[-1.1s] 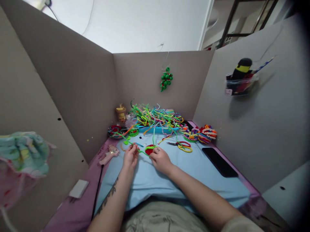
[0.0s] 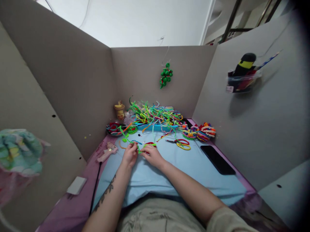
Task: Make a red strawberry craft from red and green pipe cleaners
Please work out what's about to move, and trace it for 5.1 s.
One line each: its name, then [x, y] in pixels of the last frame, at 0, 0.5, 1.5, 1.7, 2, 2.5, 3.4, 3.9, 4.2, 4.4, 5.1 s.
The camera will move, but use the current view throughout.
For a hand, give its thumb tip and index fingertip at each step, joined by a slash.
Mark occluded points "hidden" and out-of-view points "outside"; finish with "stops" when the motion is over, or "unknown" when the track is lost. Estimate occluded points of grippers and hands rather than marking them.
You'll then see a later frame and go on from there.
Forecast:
long green pipe cleaner: [136, 148] [143, 141] [148, 146] [153, 145] [163, 141] [166, 141] [155, 141] [138, 154] [138, 152] [139, 150] [126, 144]
left hand: [137, 142]/[136, 143] [144, 139]/[142, 142] [151, 149]/[149, 146] [151, 150]/[152, 148] [148, 148]/[149, 146] [147, 147]/[147, 146] [132, 146]/[136, 145] [155, 147]/[158, 146] [156, 150]/[162, 149] [161, 155]/[167, 156] [140, 143]/[142, 143]
right hand: [141, 154]/[139, 153] [156, 145]/[154, 149] [157, 144]/[155, 146] [165, 140]/[163, 142] [182, 137]/[181, 138] [186, 137]/[184, 138] [177, 136]/[176, 139] [159, 144]/[158, 146] [167, 135]/[165, 134] [166, 136]/[164, 136] [157, 152]/[156, 149]

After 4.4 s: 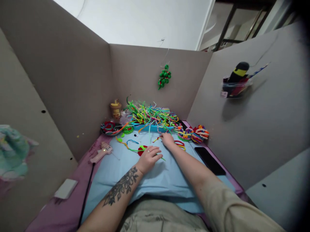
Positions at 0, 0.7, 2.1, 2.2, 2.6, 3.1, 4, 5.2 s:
long green pipe cleaner: [136, 151] [122, 145] [123, 161] [125, 158] [143, 156] [133, 154] [125, 173] [126, 167]
red pipe-cleaner strawberry with green top: [142, 151] [146, 153] [154, 147] stops
left hand: [158, 157]/[164, 157] [136, 144]/[138, 144] [143, 155]/[145, 154] [142, 146]/[142, 147] [137, 143]/[136, 142] [150, 146]/[151, 146] [152, 151]/[153, 151] [150, 149]/[152, 154]
right hand: [162, 137]/[161, 137] [154, 153]/[152, 150] [163, 144]/[161, 144] [163, 144]/[161, 144] [162, 144]/[160, 144] [161, 146]/[156, 143] [155, 152]/[151, 146] [155, 152]/[149, 148]

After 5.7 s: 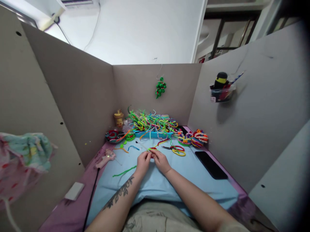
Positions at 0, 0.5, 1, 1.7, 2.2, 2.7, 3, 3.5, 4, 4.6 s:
right hand: [153, 155]/[149, 151] [155, 153]/[151, 152] [157, 153]/[153, 152] [156, 153]/[152, 152] [158, 154]/[155, 155] [157, 155]/[155, 155] [156, 155]/[154, 156] [154, 154]/[150, 153] stops

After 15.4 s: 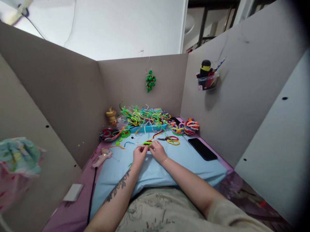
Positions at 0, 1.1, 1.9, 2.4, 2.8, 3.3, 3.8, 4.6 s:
long green pipe cleaner: [131, 165] [146, 146] stops

